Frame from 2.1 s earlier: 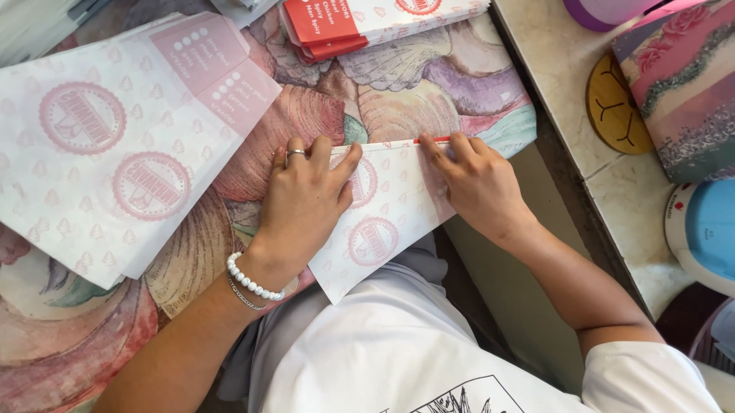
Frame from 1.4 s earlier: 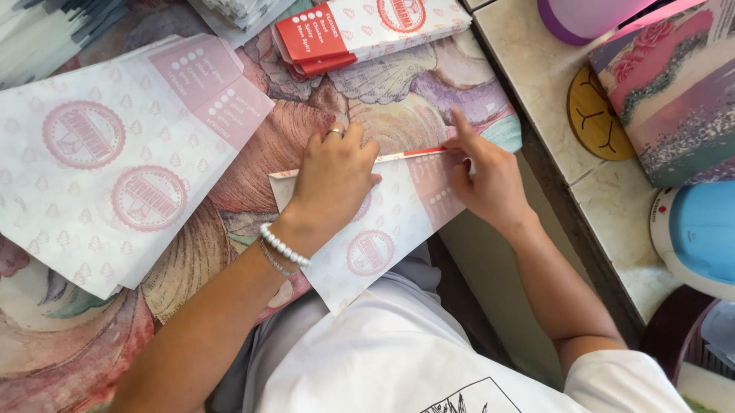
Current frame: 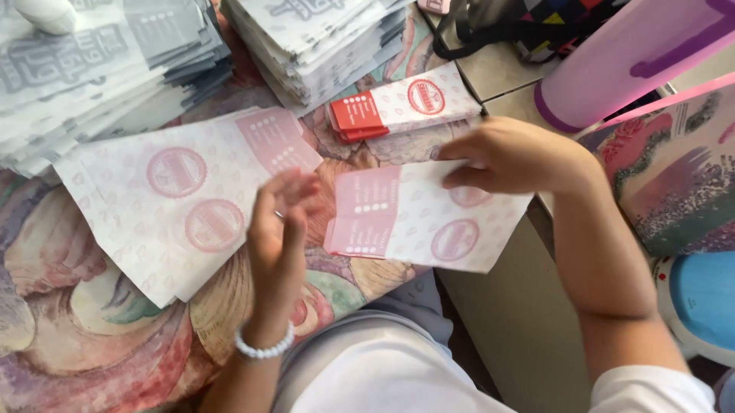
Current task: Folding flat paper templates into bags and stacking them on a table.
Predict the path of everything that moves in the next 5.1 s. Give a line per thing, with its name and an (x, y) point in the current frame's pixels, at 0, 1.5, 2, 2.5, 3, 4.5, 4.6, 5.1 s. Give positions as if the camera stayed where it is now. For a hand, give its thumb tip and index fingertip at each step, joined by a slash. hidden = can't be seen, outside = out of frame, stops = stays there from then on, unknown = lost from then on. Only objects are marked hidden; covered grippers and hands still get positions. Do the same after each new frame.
red and white printed paper bag template: (427, 215) (421, 216) (417, 221) (414, 222) (415, 223) (411, 223) (411, 224) (405, 225)
left hand: (298, 211)/(299, 171) (351, 266)/(355, 256) (351, 267)/(353, 259) (351, 266)/(353, 263) (352, 265)/(352, 264) (350, 265)/(353, 262) stops
right hand: (439, 184)/(454, 170) (390, 286)/(366, 271) (379, 261)/(374, 258) (387, 259)/(381, 256) (396, 258)/(393, 256) (433, 243)/(431, 240) (424, 241)/(416, 233) (410, 216)/(394, 213)

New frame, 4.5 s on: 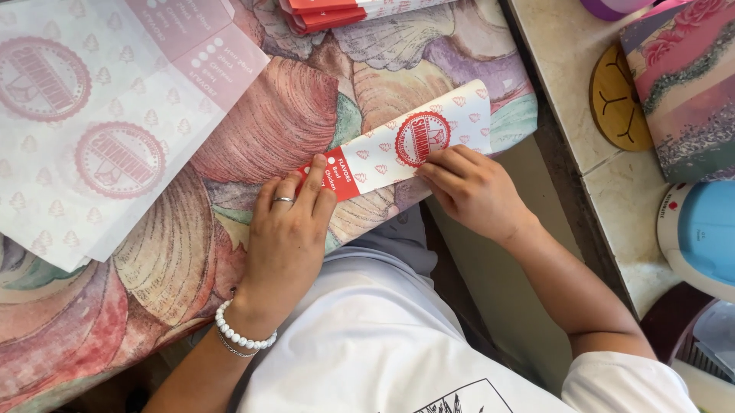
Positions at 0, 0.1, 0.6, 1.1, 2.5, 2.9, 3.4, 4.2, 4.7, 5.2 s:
left hand: (319, 204)/(323, 200) (321, 204)/(324, 196) (319, 207)/(325, 195) (316, 218)/(356, 190) (347, 201)/(362, 194) (350, 197)/(359, 191) (340, 198)/(360, 189) (345, 204)/(362, 189) (342, 202)/(393, 180) (345, 194)/(377, 186)
right hand: (423, 174)/(420, 170) (411, 172)/(402, 162) (395, 140)/(375, 135) (426, 134)/(420, 118) (440, 174)/(427, 169) (452, 171)/(444, 165) (448, 171)/(446, 167) (394, 135)/(369, 126) (467, 122)/(452, 121) (446, 173)/(444, 175)

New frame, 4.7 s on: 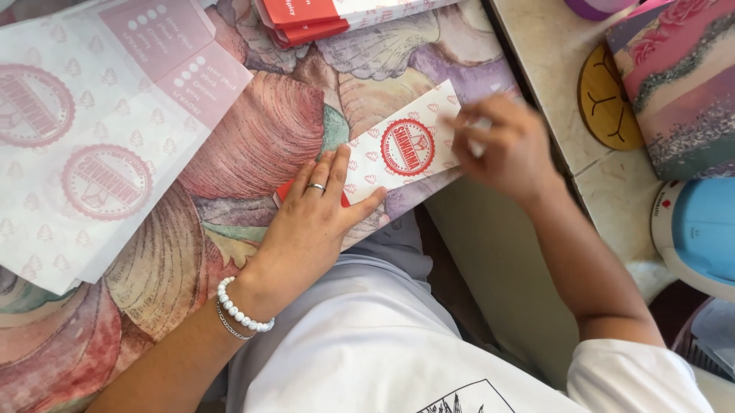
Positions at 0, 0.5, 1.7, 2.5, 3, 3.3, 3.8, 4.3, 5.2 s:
red and white printed paper bag template: (385, 155) (389, 155) outside outside stops
pink and white printed paper bag template: (80, 134) (80, 134) (80, 134) (80, 134) (80, 134) (78, 132) (67, 127) (77, 129) (307, 204)
left hand: (336, 212)/(385, 189) (337, 205)/(369, 196) (335, 46)/outside (179, 43)/outside (104, 292)/(5, 272) (64, 265)/(53, 261) (22, 262)/(18, 253) (15, 253)/(16, 250) (249, 222)/(246, 212)
right hand: (457, 129)/(442, 127) (438, 180)/(436, 181) (426, 24)/outside outside (128, 235)/(85, 220) (85, 194)/(100, 190) (71, 224)/(53, 224) (66, 182)/(64, 177) (317, 329)/(295, 271)

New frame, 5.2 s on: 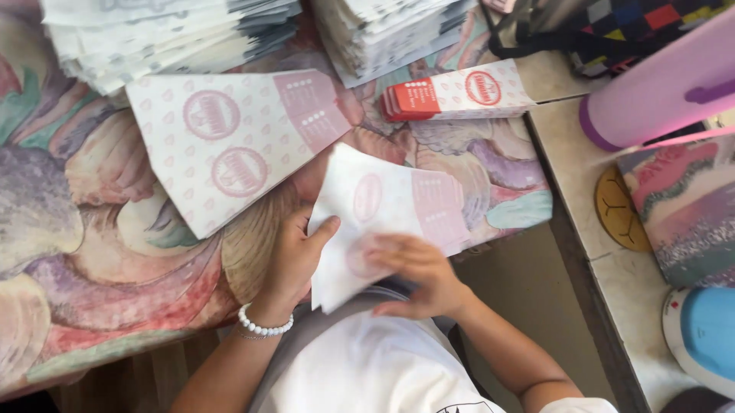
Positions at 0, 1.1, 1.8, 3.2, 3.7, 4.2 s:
pink and white printed paper bag template: (381, 220) (427, 185) (427, 167) (425, 178) (423, 170) (432, 164)
left hand: (344, 217)/(342, 211) (369, 183)/(364, 171) (363, 181)/(360, 179) (355, 181)/(358, 178) (357, 181)/(359, 175) (360, 178)/(362, 171)
right hand: (371, 314)/(370, 259) (492, 203)/(525, 168) (487, 200)/(525, 170) (488, 192)/(509, 167) (487, 188)/(509, 162) (511, 159)/(545, 131)

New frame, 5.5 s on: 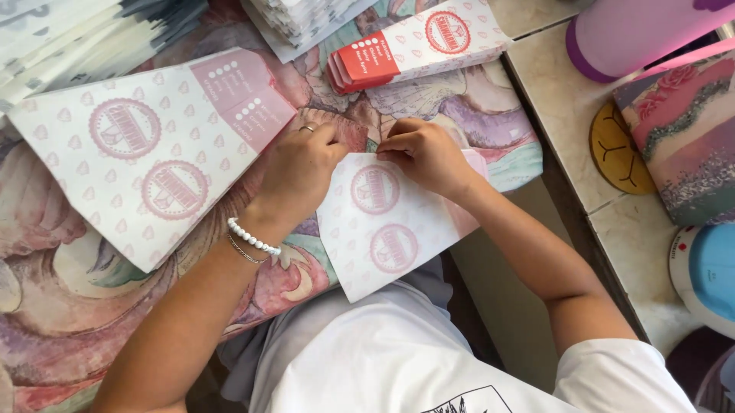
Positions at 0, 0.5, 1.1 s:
right hand: (384, 154)/(377, 150) (394, 157)/(383, 157) (387, 161)/(376, 167)

